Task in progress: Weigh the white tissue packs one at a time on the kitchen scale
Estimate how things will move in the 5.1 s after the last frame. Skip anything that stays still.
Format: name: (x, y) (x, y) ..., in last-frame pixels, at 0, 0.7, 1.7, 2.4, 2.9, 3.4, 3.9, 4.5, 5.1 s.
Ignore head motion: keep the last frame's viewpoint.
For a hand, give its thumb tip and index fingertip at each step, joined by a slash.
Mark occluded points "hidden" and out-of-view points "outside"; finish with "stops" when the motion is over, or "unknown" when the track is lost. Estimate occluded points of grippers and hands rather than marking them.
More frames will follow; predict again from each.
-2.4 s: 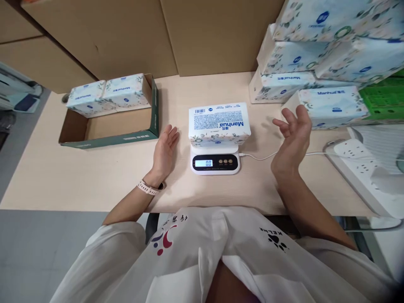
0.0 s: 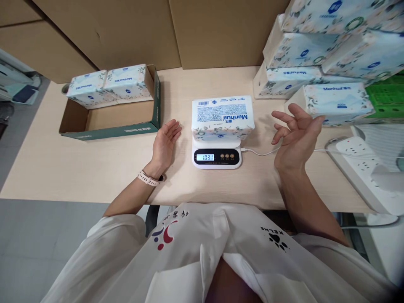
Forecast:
white floral tissue pack: (222, 118) (222, 118) (222, 120) (99, 117) (69, 115) (83, 115) stops
white floral tissue pack: (333, 104) (333, 104) (333, 104) (333, 104) (333, 104) (333, 104) (280, 93) (216, 118) (216, 118)
left hand: (166, 123)/(176, 122) (167, 123)/(176, 122) (189, 126)/(207, 113) (109, 114)/(79, 95) (121, 98)/(102, 84) unknown
right hand: (346, 114)/(287, 106) (338, 115)/(279, 112) (253, 127)/(240, 115) (127, 138)/(132, 134) (142, 142)/(133, 131) unknown

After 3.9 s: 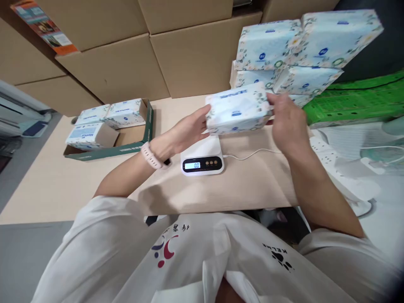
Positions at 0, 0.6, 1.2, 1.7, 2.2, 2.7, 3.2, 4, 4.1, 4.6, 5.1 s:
white floral tissue pack: (239, 109) (196, 131) stops
left hand: (214, 100)/(225, 107) (162, 133)/(172, 134) (144, 138)/(167, 134) stops
right hand: (281, 96)/(257, 98) (241, 122)/(233, 116) (255, 123)/(251, 108) (261, 126)/(254, 110) (255, 124)/(245, 115) (253, 126)/(242, 116) (249, 126)/(237, 118) (248, 126)/(233, 121) (246, 126)/(230, 123) (244, 126)/(227, 125) (243, 126)/(224, 129)

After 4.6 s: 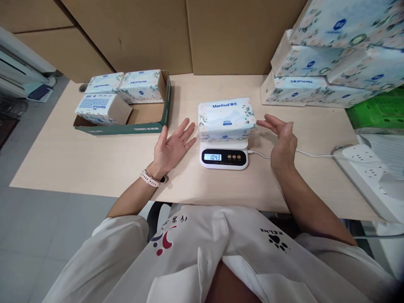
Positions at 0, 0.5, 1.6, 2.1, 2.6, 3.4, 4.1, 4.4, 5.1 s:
white floral tissue pack: (226, 119) (226, 119) (226, 119) (181, 101) (136, 105) stops
white floral tissue pack: (336, 22) (336, 22) (336, 22) (336, 22) (336, 22) (350, 6) (309, 38) (257, 91) (227, 119)
left hand: (165, 120)/(192, 118) (166, 121)/(193, 118) (169, 123)/(194, 119) (142, 110)/(154, 97) (130, 110)/(114, 99) outside outside (236, 44)/(266, 41) (181, 100)/(185, 96)
right hand: (294, 120)/(264, 116) (294, 120)/(259, 120) (277, 125)/(258, 112) (205, 129)/(203, 100) (151, 112)/(155, 104) outside unknown

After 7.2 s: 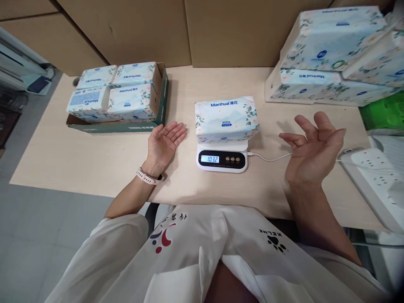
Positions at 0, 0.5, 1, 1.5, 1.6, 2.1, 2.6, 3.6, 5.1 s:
white floral tissue pack: (226, 120) (226, 120) (226, 120) (226, 120) (226, 120) (226, 120) (226, 120) (108, 54) (118, 56)
white floral tissue pack: (328, 39) (328, 39) (328, 39) (328, 39) (328, 39) (328, 39) (328, 39) (328, 39) (303, 35)
left hand: (163, 122)/(176, 124) (163, 122)/(176, 124) (163, 122)/(177, 124) (184, 131)/(182, 119) (187, 134)/(184, 119) (176, 128)/(183, 120) (172, 125)/(185, 119) (88, 38)/(86, 29) (263, 30)/(281, 30)
right hand: (355, 127)/(313, 114) (359, 126)/(314, 114) (360, 128)/(314, 114) (367, 127)/(315, 114) (366, 127)/(315, 114) (366, 127)/(317, 113) (355, 128)/(303, 112) (101, 46)/(128, 30) (344, 30)/(332, 18)

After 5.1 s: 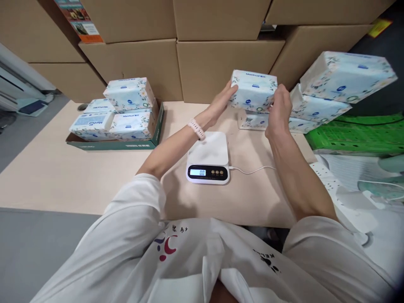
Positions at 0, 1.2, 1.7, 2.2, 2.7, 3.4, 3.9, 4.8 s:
white floral tissue pack: (254, 91) (210, 138) (210, 138) (210, 138) (210, 138) (210, 138) (210, 138) (185, 114)
left hand: (230, 86)/(242, 87) (164, 140)/(179, 133) (164, 140)/(181, 134) stops
right hand: (275, 91)/(268, 84) (267, 144)/(256, 134) (267, 145)/(252, 135) (267, 145)/(252, 136) (269, 144)/(252, 136) (268, 146)/(250, 136) (267, 146)/(251, 136) (196, 133)/(205, 109)

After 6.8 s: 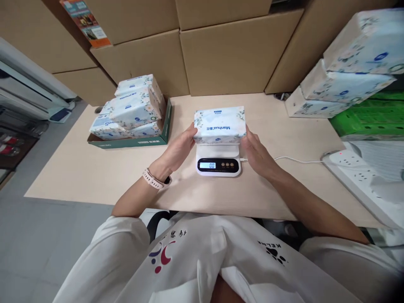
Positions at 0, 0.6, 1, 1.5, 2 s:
left hand: (200, 129)/(212, 120) (172, 133)/(186, 126) (172, 132)/(188, 127) stops
right hand: (241, 135)/(233, 119) (278, 133)/(266, 121) (279, 136)/(265, 123) (281, 135)/(264, 124) (282, 134)/(262, 125)

